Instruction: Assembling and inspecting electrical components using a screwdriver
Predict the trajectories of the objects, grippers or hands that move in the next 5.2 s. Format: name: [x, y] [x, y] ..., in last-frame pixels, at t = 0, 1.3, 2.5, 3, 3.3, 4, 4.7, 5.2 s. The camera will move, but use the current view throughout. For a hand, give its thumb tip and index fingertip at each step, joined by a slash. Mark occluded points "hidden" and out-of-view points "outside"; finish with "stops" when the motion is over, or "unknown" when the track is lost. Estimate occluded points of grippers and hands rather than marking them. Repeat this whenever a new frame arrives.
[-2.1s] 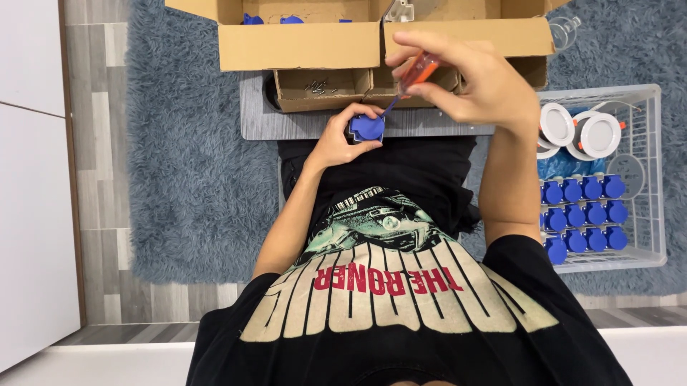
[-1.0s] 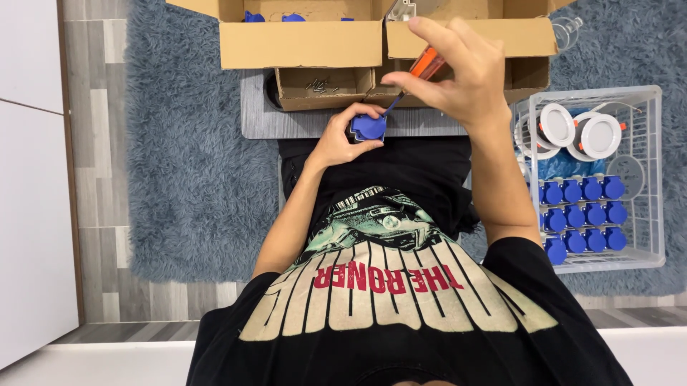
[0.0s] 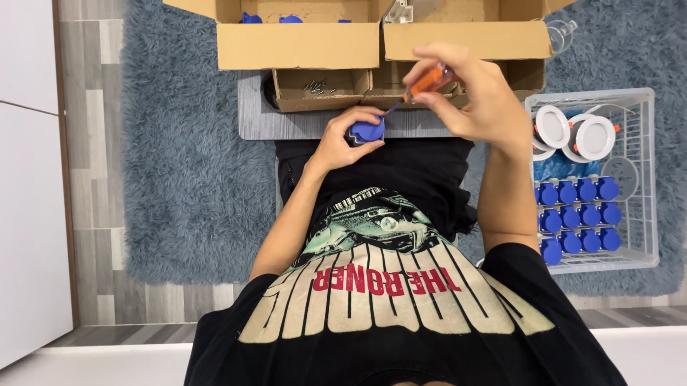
orange-handled screwdriver: [416, 89] [382, 77] [423, 96] [425, 102] [424, 101] [422, 103] [448, 96] [459, 80]
small metal screw: hidden hidden [330, 94] [329, 103] [328, 104] [325, 108] [344, 121] [374, 137]
left hand: [380, 145]/[377, 125] [371, 149]/[375, 113] [329, 101]/[329, 81] [321, 107]/[323, 99] [319, 109]/[320, 102] [317, 111]/[320, 103] [340, 130]/[340, 123] [376, 150]/[376, 127]
right hand: [417, 99]/[419, 51] [389, 82]/[408, 63] [467, 95]/[492, 86] [474, 99]/[498, 89] [473, 101]/[498, 88] [469, 103]/[496, 92] [483, 85]/[530, 49] [485, 61]/[541, 13]

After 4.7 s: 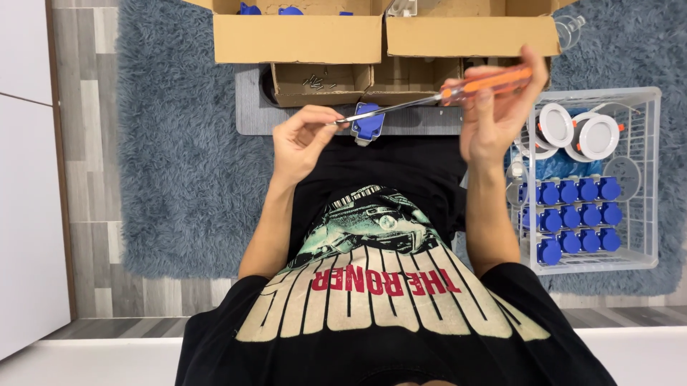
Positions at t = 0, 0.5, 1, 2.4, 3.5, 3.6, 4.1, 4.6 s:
orange-handled screwdriver: [444, 96] [456, 82] [447, 67] [416, 75] [415, 72] [414, 71] [411, 70] [416, 69]
small metal screw: [339, 121] [369, 139] [386, 111] [383, 111] hidden hidden hidden hidden
left hand: [335, 130]/[335, 123] [372, 151]/[371, 127] [378, 147]/[373, 112] stops
right hand: [481, 86]/[529, 51] [483, 63]/[541, 15] [461, 53]/[507, 11] [424, 74]/[440, 23] [411, 86]/[416, 25] [403, 81]/[413, 22] [410, 79]/[410, 16] [395, 67]/[418, 22]

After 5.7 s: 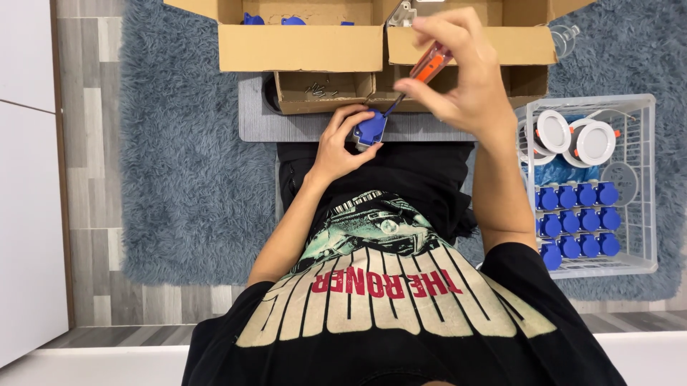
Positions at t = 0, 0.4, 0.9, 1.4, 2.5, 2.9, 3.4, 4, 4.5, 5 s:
orange-handled screwdriver: [419, 75] [416, 77] [417, 77] [420, 79] [436, 88] [386, 84] [410, 87] [441, 108] [441, 116] [410, 136]
small metal screw: hidden hidden hidden hidden hidden hidden hidden [339, 109] [342, 123] [336, 156]
left hand: [378, 146]/[372, 115] [378, 145]/[372, 115] [378, 146]/[372, 116] [377, 145]/[372, 115] [376, 144]/[370, 115] [374, 144]/[375, 115] [351, 131]/[349, 104] [338, 116]/[340, 101] [335, 127]/[343, 119] [358, 161]/[360, 131]
right hand: [394, 83]/[418, 21] [406, 91]/[415, 37] [417, 82]/[418, 27] [392, 76]/[425, 25] [431, 86]/[492, 45] [389, 83]/[412, 59] [431, 86]/[458, 71] [487, 106]/[510, 95] [481, 112]/[506, 97] [426, 134]/[453, 100]

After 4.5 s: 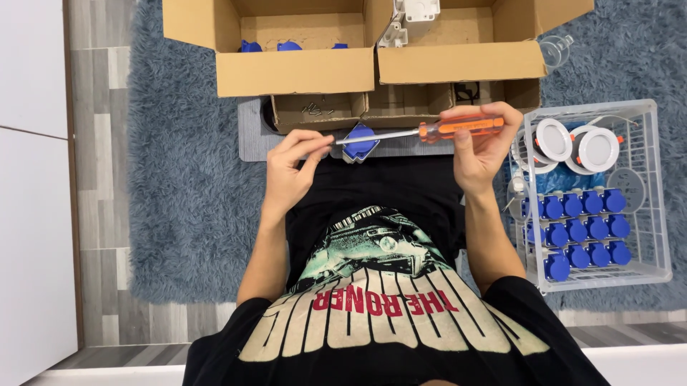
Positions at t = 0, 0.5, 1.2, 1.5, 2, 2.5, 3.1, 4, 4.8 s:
orange-handled screwdriver: [426, 132] [397, 152] [350, 161] [311, 162] [287, 153] [297, 140] [311, 130] [336, 133] [338, 136]
small metal screw: [333, 143] [327, 174] [339, 184] [345, 190] [339, 171] [343, 158] [343, 147] hidden hidden
left hand: [326, 147]/[333, 138] [348, 178]/[349, 149] [355, 173]/[359, 147] [313, 167]/[284, 130] [285, 156]/[232, 122] [293, 142]/[242, 107] [315, 138]/[278, 109] [331, 133]/[344, 109] [354, 146]/[347, 109]
right hand: [463, 127]/[487, 112] [412, 150]/[435, 118] [361, 176]/[364, 131] [368, 158]/[356, 135] [353, 157]/[357, 133] stops

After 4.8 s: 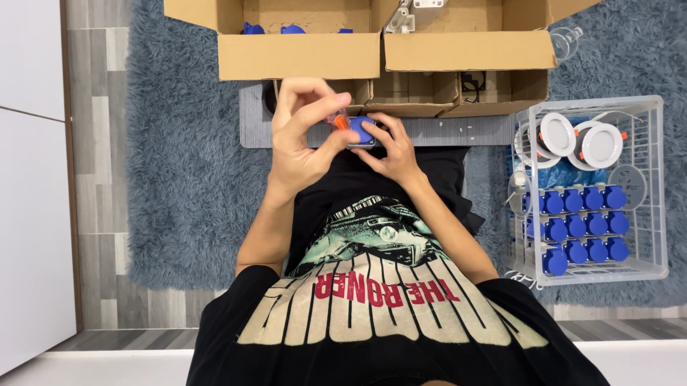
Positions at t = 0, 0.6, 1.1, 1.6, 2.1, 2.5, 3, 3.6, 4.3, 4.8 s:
orange-handled screwdriver: [341, 122] [343, 127] [343, 124] [349, 127] [353, 128] [353, 128] [352, 125] [356, 133] [356, 127] [352, 128]
left hand: [358, 133]/[352, 94] [357, 138]/[354, 103] [360, 137]/[357, 100] [363, 139]/[360, 99] [355, 136]/[369, 103] [354, 131]/[367, 102] [346, 126]/[361, 94] [371, 142]/[372, 109] [360, 136]/[369, 106] [357, 134]/[369, 106]

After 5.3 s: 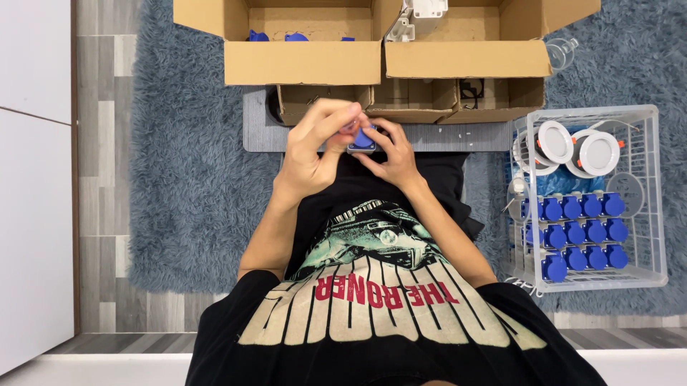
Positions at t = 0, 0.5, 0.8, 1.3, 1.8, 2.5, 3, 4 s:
orange-handled screwdriver: [351, 130] [353, 132] [352, 133] [352, 131] [350, 127] [360, 133] [359, 132] [362, 214]
left hand: [357, 138]/[365, 107] [354, 136]/[367, 110] [367, 144]/[363, 108] [360, 139]/[362, 104] [348, 133]/[363, 103] [365, 140]/[375, 116] [360, 139]/[374, 110] [358, 215]/[373, 211]

